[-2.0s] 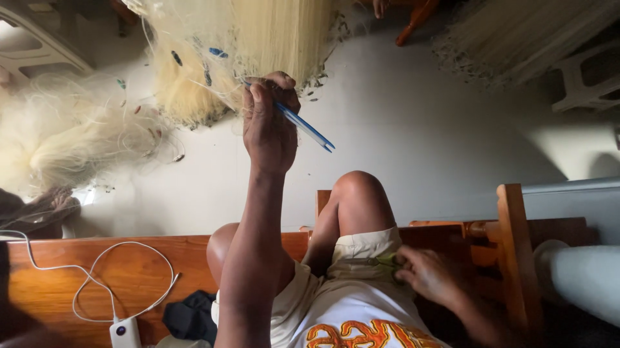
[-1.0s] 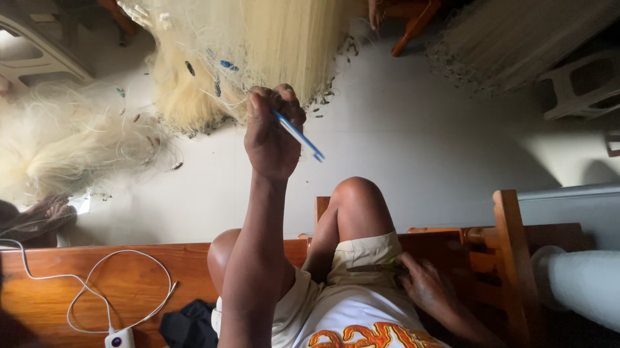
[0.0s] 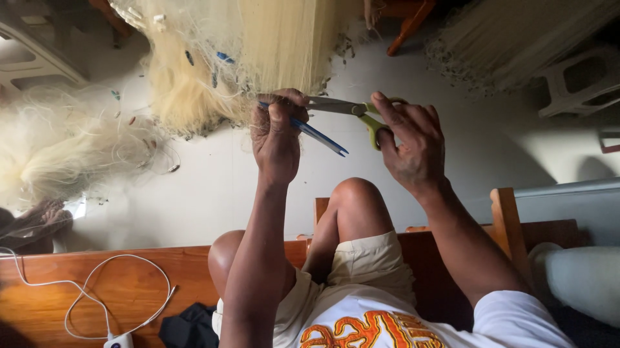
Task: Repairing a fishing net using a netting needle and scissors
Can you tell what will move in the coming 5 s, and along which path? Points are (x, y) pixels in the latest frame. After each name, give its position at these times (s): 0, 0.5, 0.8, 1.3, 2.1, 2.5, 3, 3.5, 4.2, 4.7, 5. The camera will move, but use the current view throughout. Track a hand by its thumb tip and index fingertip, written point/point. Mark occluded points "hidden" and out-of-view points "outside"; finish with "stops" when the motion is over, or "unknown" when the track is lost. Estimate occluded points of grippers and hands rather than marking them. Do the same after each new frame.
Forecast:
blue netting needle: (306, 129) (306, 130) (296, 129) (318, 125) (375, 125) (430, 114) (412, 91) (434, 72) (446, 74) (444, 85) (425, 89)
green-handled scissors: (358, 110) (375, 106) (384, 217) (387, 274) (391, 271) stops
cream nylon fishing net: (281, 50) (276, 52) (271, 48) (282, 52) (302, 51) (310, 50) (318, 50) (326, 38) (331, 35) (337, 29) (332, 26)
left hand: (271, 105)/(289, 100) (269, 105)/(288, 103) (257, 101)/(273, 103) (291, 108)/(309, 110) (301, 106)/(326, 92) (325, 129)/(331, 101) (351, 142)/(361, 120) (343, 119)/(366, 95) (326, 101)/(343, 104) (354, 69)/(363, 62) (334, 66)/(340, 68)
right hand: (383, 123)/(375, 93) (382, 124)/(381, 93) (394, 218)/(395, 203) (398, 270)/(397, 269) (382, 133)/(374, 115) (427, 119)/(420, 101) (417, 77)/(395, 73) (407, 69)/(412, 78) (421, 63)/(405, 61) (409, 79)/(406, 83) (399, 79)/(396, 86)

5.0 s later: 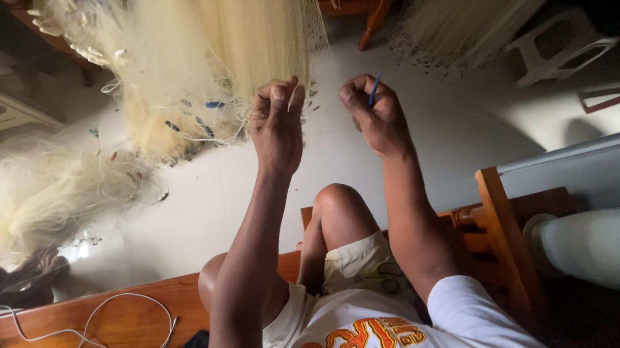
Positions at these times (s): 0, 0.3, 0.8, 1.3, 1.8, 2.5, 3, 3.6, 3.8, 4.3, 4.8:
blue netting needle: (372, 97) (353, 96) hidden hidden hidden (313, 128) (329, 125) (339, 122) (336, 124) (341, 124) (336, 118)
green-handled scissors: (378, 276) (378, 276) (378, 276) (380, 275) (367, 188) (268, 111) (292, 108) (295, 107) (290, 110) (295, 108) (375, 252)
cream nylon fishing net: (266, 50) (256, 54) (223, 68) (202, 77) (194, 79) (203, 79) (218, 77) (223, 82) (223, 86) (221, 88) (230, 87)
left hand: (276, 89)/(283, 90) (247, 101)/(264, 105) (174, 112)/(189, 114) (175, 109)/(170, 122) (188, 112)/(177, 128) (207, 112)/(196, 131) (214, 111)/(205, 127) (243, 118)/(215, 129) (243, 119)/(216, 131) (245, 120)/(218, 131) (198, 110)/(188, 118)
right hand: (344, 91)/(344, 97) (330, 89)/(329, 98) (369, 252)/(363, 245) (403, 283)/(386, 264) (376, 207)/(374, 178) (311, 126)/(283, 90) (324, 121)/(302, 88) (346, 119)/(312, 85) (349, 121)/(308, 86) (353, 123)/(313, 88) (394, 264)/(377, 243)

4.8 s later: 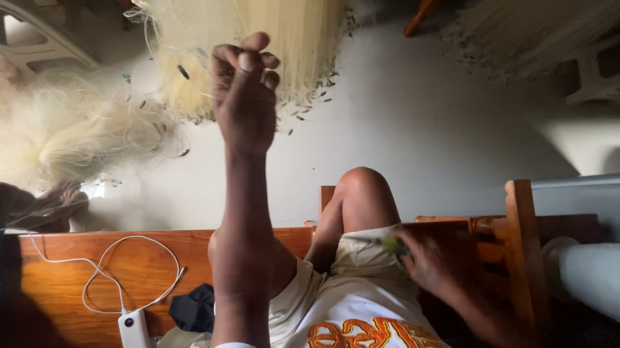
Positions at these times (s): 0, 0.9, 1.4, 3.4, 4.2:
blue netting needle: (392, 94) (387, 80) (318, 19) (352, 17) (334, 51)
green-handled scissors: (389, 243) (383, 263) stops
cream nylon fishing net: (291, 41) (315, 29) (283, 35) (284, 35) (278, 35)
left hand: (254, 60)/(242, 66) (307, 70)/(287, 74) (326, 110)/(294, 79) (287, 76)/(287, 82) (274, 78)/(278, 84)
right hand: (407, 258)/(394, 234) (385, 93)/(377, 101) (326, 30)/(308, 44) (307, 50)/(310, 31) (300, 60)/(309, 58)

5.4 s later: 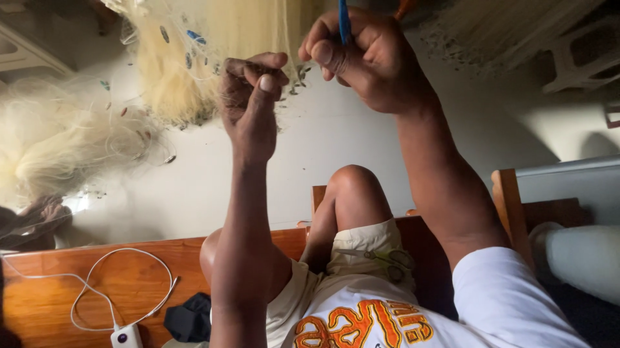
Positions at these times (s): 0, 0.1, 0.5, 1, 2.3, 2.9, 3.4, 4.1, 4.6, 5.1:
blue netting needle: (345, 25) (352, 22) (353, 19) hidden (331, 80) (354, 66) (339, 78) (345, 61) (349, 59) (352, 60)
cream nylon fishing net: (263, 31) (266, 29) (269, 29) (269, 35) (267, 29) (267, 32) (267, 32) (258, 34) (253, 36) (252, 35)
left hand: (268, 78)/(260, 87) (268, 79)/(260, 87) (287, 87)/(261, 90) (332, 104)/(300, 73) (269, 78)/(275, 79) (270, 78)/(273, 81) (271, 81)/(273, 85) (277, 74)/(260, 94) (277, 76)/(259, 98) (277, 74)/(256, 97)
right hand: (313, 45)/(312, 56) (320, 38)/(314, 51) (320, 37)/(320, 48) (305, 13)/(298, 33) (288, 86)/(288, 64) (302, 63)/(308, 64) (289, 70)/(294, 70) (297, 53)/(302, 63) stops

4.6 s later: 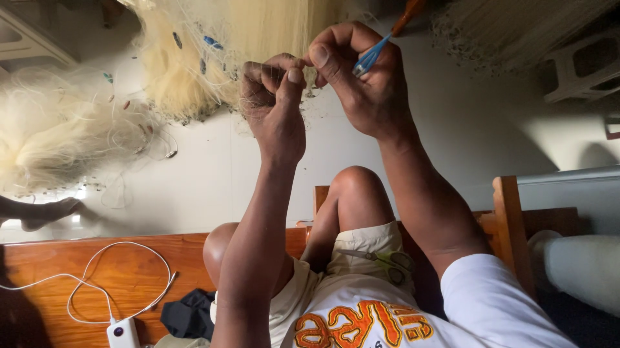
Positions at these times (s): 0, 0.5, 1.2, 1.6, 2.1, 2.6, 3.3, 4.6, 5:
blue netting needle: (369, 58) (372, 59) (321, 60) (330, 58) (340, 45) (329, 43) (296, 8) (301, 33) (313, 33)
cream nylon fishing net: (273, 31) (272, 30) (272, 23) (276, 19) (281, 18) (284, 18) (275, 21) (287, 20) (287, 20)
left hand: (294, 73)/(274, 94) (294, 71)/(272, 93) (298, 65)/(274, 86) (314, 62)/(287, 82) (333, 58)/(307, 78) (320, 51)/(317, 55) (313, 48)/(300, 63) (302, 50)/(274, 70) (312, 56)/(282, 73)
right hand: (316, 50)/(317, 58) (315, 54)/(316, 61) (329, 58)/(326, 61) (340, 59)/(337, 72) (364, 47)/(353, 11) (326, 43)/(323, 32) (311, 14)/outside (328, 51)/(332, 45) (337, 60)/(350, 59)

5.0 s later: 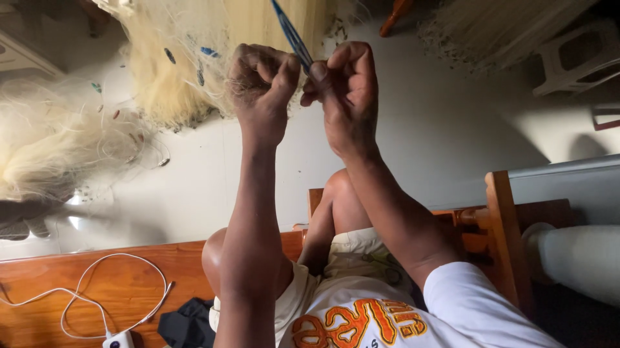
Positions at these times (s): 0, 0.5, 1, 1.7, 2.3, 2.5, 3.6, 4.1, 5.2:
blue netting needle: (294, 39) (290, 45) (243, 17) (297, 94) (303, 53) (426, 99) (350, 91) (322, 208) (295, 60)
cream nylon fishing net: (266, 27) (250, 26) (242, 28) (257, 28) (261, 29) (263, 29) (270, 33) (266, 32) (251, 32)
left hand: (294, 62)/(264, 80) (292, 62)/(261, 79) (274, 68)/(252, 79) (268, 66)/(248, 82) (282, 68)/(255, 85) (279, 72)/(254, 84) (271, 71)/(255, 90) (284, 89)/(249, 98) (253, 70)/(240, 91)
right hand: (318, 65)/(332, 63) (279, 18)/(288, 20) (261, 39)/(265, 38) (304, 99)/(300, 95) (312, 63)/(299, 49) (388, 83)/(374, 81) (332, 94)/(329, 116) (327, 211)/(303, 197) (291, 56)/(289, 55)

